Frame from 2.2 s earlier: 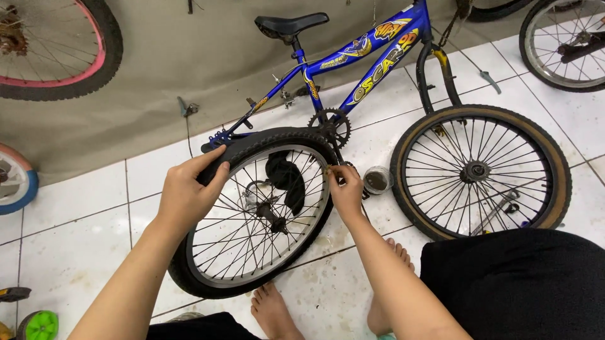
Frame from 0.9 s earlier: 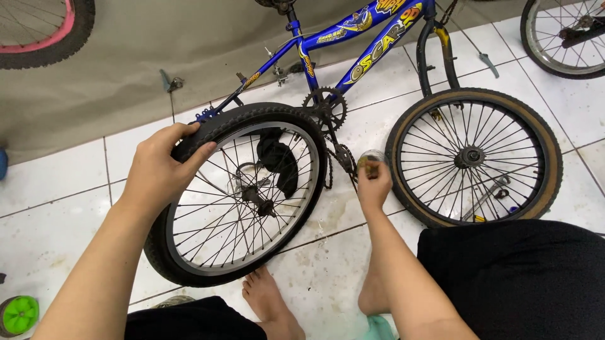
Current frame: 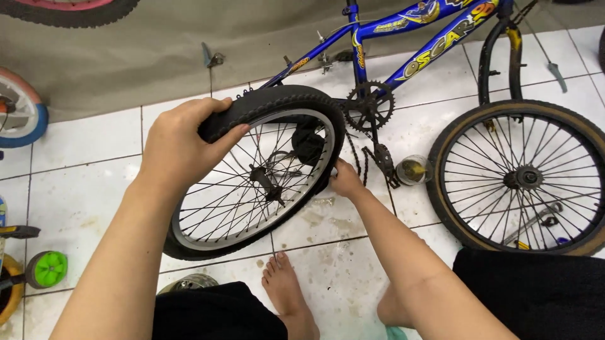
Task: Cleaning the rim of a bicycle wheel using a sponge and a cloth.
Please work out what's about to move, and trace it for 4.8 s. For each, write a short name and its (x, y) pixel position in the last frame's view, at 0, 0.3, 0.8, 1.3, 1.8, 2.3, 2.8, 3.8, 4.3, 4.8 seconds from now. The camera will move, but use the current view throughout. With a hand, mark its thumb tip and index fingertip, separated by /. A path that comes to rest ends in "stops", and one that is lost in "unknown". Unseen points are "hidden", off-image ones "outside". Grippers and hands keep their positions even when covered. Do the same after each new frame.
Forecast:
black bicycle wheel with silver rim: (257, 176) (248, 171) (247, 178) (260, 178) (273, 171) (280, 171) (280, 173) (282, 166) (303, 155) (307, 159)
black cloth: (308, 146) (306, 153) (306, 228) (361, 212) (340, 218) (347, 221) (323, 255) (335, 135) (354, 84) (357, 55)
left hand: (241, 127)/(226, 105) (239, 125)/(223, 102) (244, 126)/(229, 103) (252, 129)/(240, 107) (272, 130)/(256, 108) (276, 149)/(265, 102) (269, 138)/(259, 100) (264, 92)/(264, 86) (319, 99)/(298, 93) (308, 68)/(302, 99)
right hand: (332, 177)/(327, 162) (328, 187)/(329, 181) (303, 228)/(301, 214) (353, 221)/(355, 203) (327, 228)/(330, 207) (329, 231)/(335, 209) (317, 255)/(313, 234) (343, 100)/(353, 90) (348, 103)/(348, 100) (344, 85)/(346, 82)

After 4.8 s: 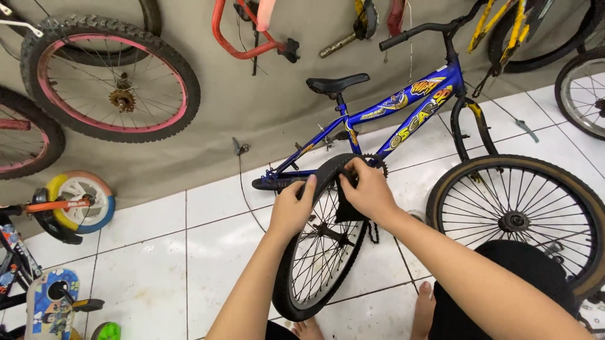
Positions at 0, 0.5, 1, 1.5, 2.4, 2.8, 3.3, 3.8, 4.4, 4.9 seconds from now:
black bicycle wheel with silver rim: (323, 236) (329, 241) (326, 238) (312, 242) (315, 245) (315, 243) (317, 243) stops
black cloth: (349, 203) (329, 210) (331, 221) (337, 211) (334, 214) (334, 217) (334, 205) (326, 200) (354, 199) (375, 199)
left hand: (318, 176)/(314, 189) (304, 180)/(308, 186) (308, 178)/(311, 183) (292, 186)/(300, 189) (297, 193)/(293, 195) (300, 196)/(293, 198) (308, 214)/(285, 197) (296, 207)/(283, 199) (300, 204)/(281, 196) (299, 203)/(282, 201)
right hand: (344, 177)/(345, 174) (322, 220)/(324, 190) (326, 267)/(309, 228) (344, 203)/(343, 175) (313, 231)/(299, 212) (339, 205)/(339, 180) (343, 207)/(336, 182) (325, 217)/(310, 196) (349, 206)/(345, 178) (368, 216)/(370, 193)

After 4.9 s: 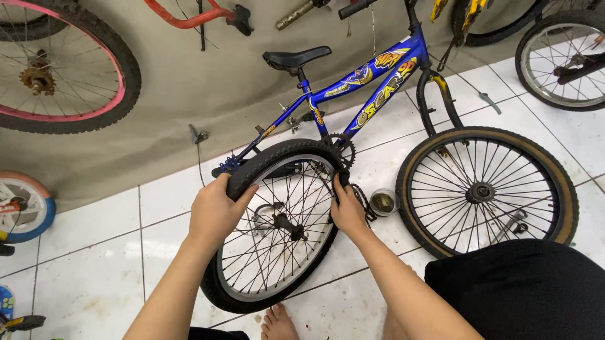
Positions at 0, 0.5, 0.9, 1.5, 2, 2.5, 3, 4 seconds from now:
black cloth: (341, 182) (333, 192) (334, 214) (314, 272) (319, 270) (324, 259) (323, 268) (322, 261)
left hand: (253, 188)/(235, 188) (248, 187)/(231, 190) (240, 186)/(223, 190) (243, 185)/(226, 184) (251, 189)/(234, 182) (251, 186)/(232, 182) (249, 187)/(231, 183) (255, 191)/(238, 181)
right hand: (335, 200)/(336, 176) (331, 201)/(334, 175) (331, 224)/(331, 201) (313, 281)/(311, 255) (325, 272)/(310, 257) (319, 268)/(302, 250) (329, 271)/(309, 254) (320, 260)/(308, 241)

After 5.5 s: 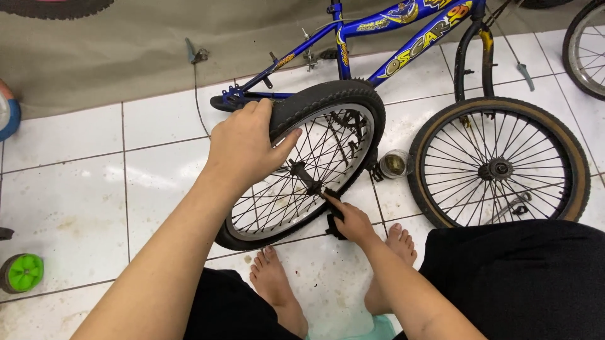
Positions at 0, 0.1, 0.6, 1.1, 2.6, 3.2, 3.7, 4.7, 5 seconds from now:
black cloth: (335, 213) (336, 212) (336, 215) (347, 212) (349, 227) (312, 233) (318, 243) (276, 265) (261, 255)
left hand: (294, 131)/(269, 118) (296, 130)/(270, 116) (291, 130)/(271, 115) (293, 131)/(271, 116) (279, 104)/(268, 117) (280, 107)/(272, 118) (279, 110)/(267, 120) (271, 100)/(264, 112) (276, 103)/(268, 113)
right hand: (337, 217)/(327, 197) (340, 216)/(328, 198) (338, 212)/(328, 196) (352, 206)/(348, 194) (326, 229)/(321, 204) (313, 236)/(319, 209) (314, 232)/(298, 217) (269, 250)/(276, 236) (256, 236)/(257, 229)

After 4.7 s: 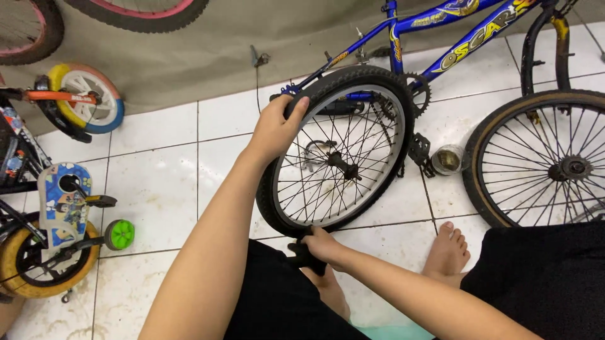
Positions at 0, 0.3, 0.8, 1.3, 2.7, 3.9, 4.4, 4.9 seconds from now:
black cloth: (306, 256) (291, 242) (312, 159) (314, 170) (367, 127) (373, 142) (352, 150) (356, 144)
left hand: (306, 98)/(300, 110) (310, 101)/(304, 111) (296, 87)/(306, 109) (303, 94)/(309, 119) (330, 123)/(314, 105) (329, 123)/(313, 108) (320, 133)/(312, 108) (337, 120)/(320, 101)
right hand: (300, 240)/(308, 229) (287, 224)/(290, 219) (319, 152)/(317, 132) (292, 164)/(290, 159) (381, 105)/(383, 105) (384, 104)/(387, 105) (342, 122)/(349, 121) (370, 108)/(373, 108)

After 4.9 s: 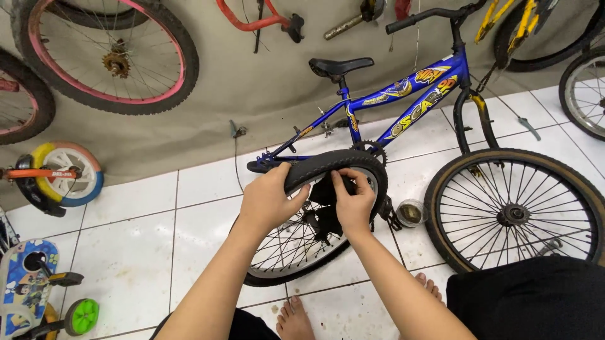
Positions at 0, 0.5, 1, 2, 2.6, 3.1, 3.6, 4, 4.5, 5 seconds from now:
black bicycle wheel with silver rim: (309, 217) (314, 218) (311, 222) (309, 221) (311, 222) (310, 222) (309, 221) (303, 220) (297, 218) (303, 218)
black cloth: (326, 206) (333, 201) (308, 209) (311, 201) (334, 201) (357, 197) (359, 201) (356, 214) (345, 257) (345, 256)
left hand: (306, 188)/(290, 171) (300, 192)/(292, 171) (291, 173)/(291, 172) (290, 175)/(288, 176) (299, 188)/(284, 173) (296, 184)/(281, 175) (296, 183)/(279, 172) (289, 184)/(274, 174) (282, 182)/(266, 172) (291, 184)/(276, 171)
right hand: (335, 174)/(338, 173) (339, 174)/(342, 170) (302, 208)/(297, 189) (305, 209)/(297, 191) (336, 191)/(336, 166) (358, 197)/(365, 174) (361, 203)/(370, 181) (360, 215)/(367, 192) (341, 258)/(336, 244) (342, 257)/(333, 243)

